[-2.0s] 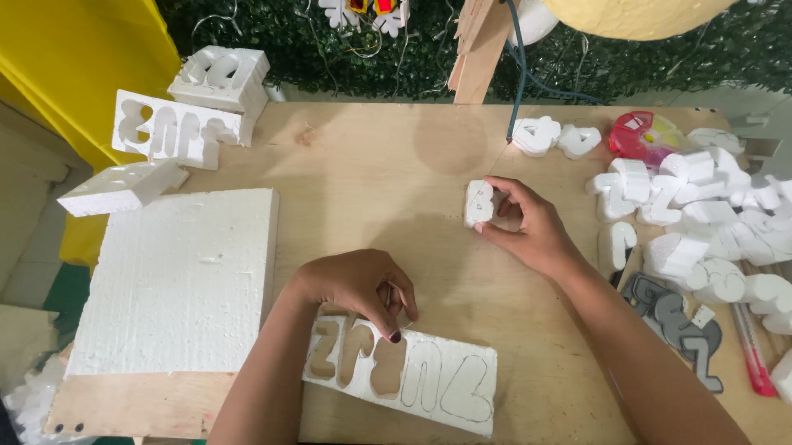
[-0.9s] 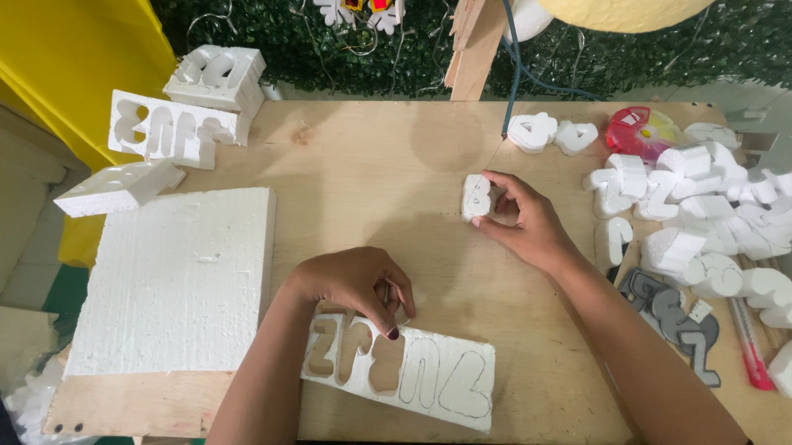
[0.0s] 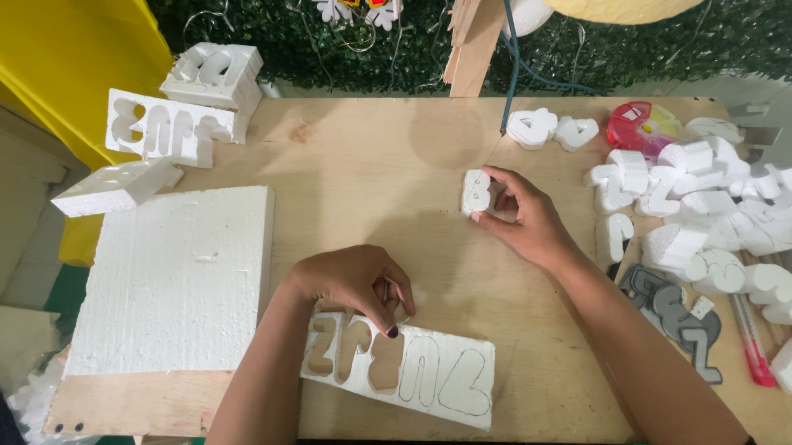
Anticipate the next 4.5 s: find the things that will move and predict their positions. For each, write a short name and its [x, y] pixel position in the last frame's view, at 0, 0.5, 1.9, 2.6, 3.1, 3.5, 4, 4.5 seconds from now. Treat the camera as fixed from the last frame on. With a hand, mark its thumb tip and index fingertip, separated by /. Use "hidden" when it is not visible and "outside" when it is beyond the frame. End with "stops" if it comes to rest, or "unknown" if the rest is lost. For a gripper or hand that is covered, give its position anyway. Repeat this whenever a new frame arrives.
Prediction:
white foam letter B: [476, 193] [477, 192] [477, 189] [477, 188] [478, 188] [478, 187] [498, 177] [510, 210]
right hand: [477, 219]/[487, 172] [477, 217]/[487, 171] [477, 214]/[487, 168] [477, 212]/[489, 167] [477, 211]/[489, 167] [476, 209]/[489, 166] [494, 204]/[519, 153] [495, 235]/[526, 181]

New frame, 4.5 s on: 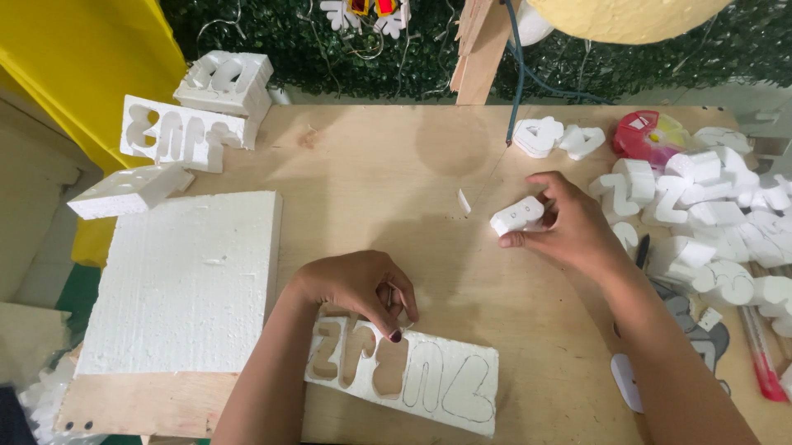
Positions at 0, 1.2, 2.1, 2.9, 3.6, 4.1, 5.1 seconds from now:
white foam letter B: [517, 216] [497, 214] [492, 212] [492, 216] stops
right hand: [502, 240]/[533, 187] [488, 227]/[501, 200] [485, 226]/[494, 201] [486, 230]/[493, 206] stops

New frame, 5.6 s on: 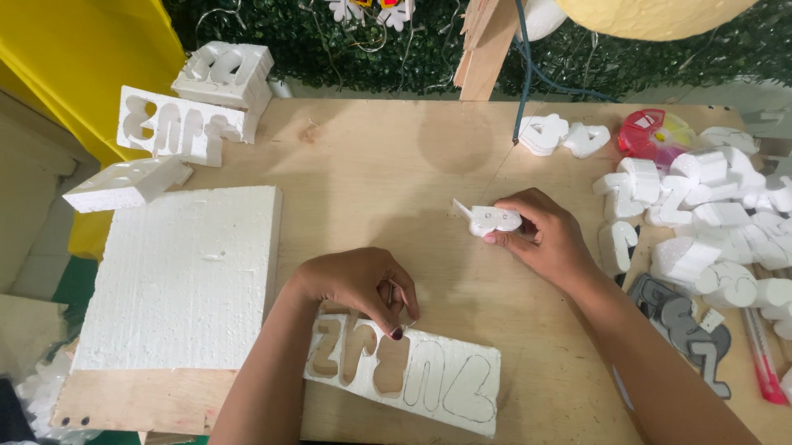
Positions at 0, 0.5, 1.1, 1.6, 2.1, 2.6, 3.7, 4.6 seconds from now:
white foam letter B: [495, 220] [494, 222] [496, 224] [501, 235] [523, 255] [523, 255] [475, 251] [497, 221]
thin square foam offcut: [462, 208] [462, 208] [462, 208] [462, 208] [462, 208] [533, 172] [560, 180] [560, 180]
left hand: [400, 341]/[412, 316] [399, 341]/[412, 316] [399, 339]/[412, 316] [399, 341]/[412, 317] [408, 334]/[418, 313] [408, 333]/[415, 314] [457, 279]/[462, 260] [428, 280]/[424, 271]
right hand: [486, 235]/[494, 210] [487, 236]/[494, 212] [488, 238]/[494, 213] [495, 252]/[498, 220] [511, 258]/[509, 228] [541, 207]/[545, 179] [495, 282]/[507, 219] [505, 236]/[499, 205]

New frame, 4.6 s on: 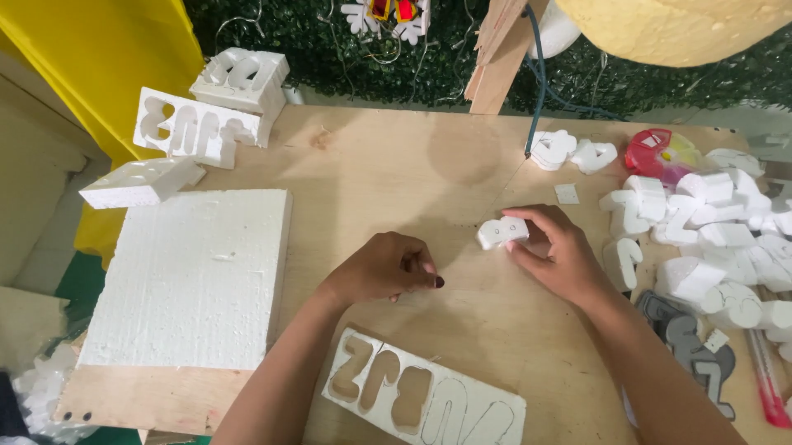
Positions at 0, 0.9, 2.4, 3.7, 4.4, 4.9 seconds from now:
white foam letter B: [502, 232] [502, 227] [503, 224] [504, 223] [512, 227] [495, 281]
left hand: [435, 286]/[430, 277] [432, 298]/[430, 288] [434, 300]/[431, 290] [437, 301]/[430, 289] [434, 299]/[429, 290] [475, 302]/[462, 280]
right hand: [511, 247]/[506, 216] [513, 241]/[511, 210] [512, 241]/[513, 211] [512, 238]/[517, 210] [516, 241]/[525, 215] [507, 299]/[499, 270]

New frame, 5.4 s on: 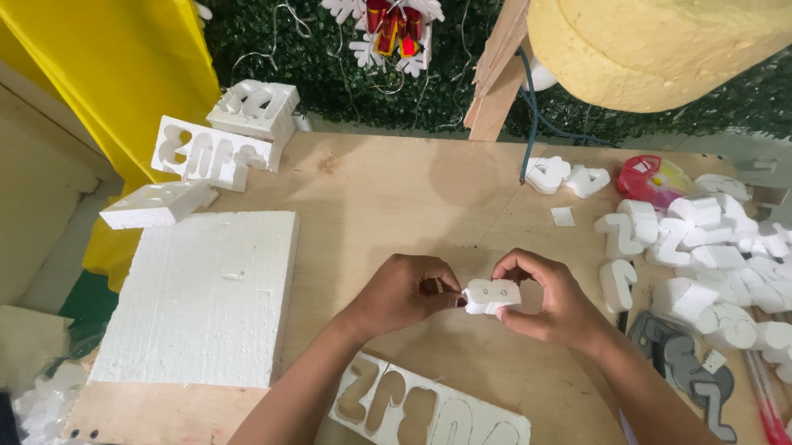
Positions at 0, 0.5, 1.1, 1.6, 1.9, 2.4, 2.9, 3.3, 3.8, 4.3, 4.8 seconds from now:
white foam letter B: [491, 295] [492, 296] [492, 280] [474, 286] [464, 270] [468, 265] [465, 268] [466, 267] [469, 266] [475, 274] [602, 258]
tiny narrow foam sliver: [464, 294] [461, 290] [432, 308] stops
left hand: [459, 303]/[459, 293] [456, 298]/[459, 286] [448, 296]/[454, 290] [465, 291]/[458, 283] [453, 270]/[453, 264] [453, 282]/[457, 253] [460, 286]/[460, 263] [465, 284]/[461, 272] [469, 306]/[462, 287] [468, 306]/[461, 283] [425, 314]/[430, 286]
right hand: [505, 312]/[496, 282] [502, 314]/[496, 284] [488, 307]/[505, 274] [464, 324]/[493, 275] [474, 314]/[492, 260] [484, 296]/[494, 258] [480, 297]/[487, 253] [483, 294]/[492, 267] [486, 292]/[498, 255] [488, 295]/[501, 264] [601, 287]/[618, 262]

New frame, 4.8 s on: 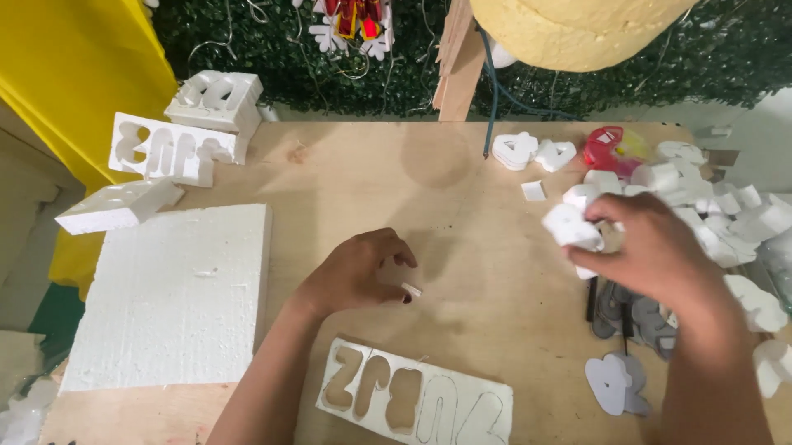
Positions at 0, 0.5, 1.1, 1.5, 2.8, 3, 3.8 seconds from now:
white foam letter B: [572, 230] [611, 238] stops
foam strip with letter cutouts and traced letters: [416, 399] [416, 403] [437, 275] [441, 266] [441, 249] stops
left hand: [405, 298]/[409, 270] [390, 282]/[391, 287] [415, 281]/[402, 210] [423, 302]/[420, 232] [421, 279]/[414, 220] stops
right hand: [572, 258]/[586, 233] outside/[440, 369] [508, 311]/[469, 240] [511, 301]/[487, 228] [506, 287]/[490, 215] stops

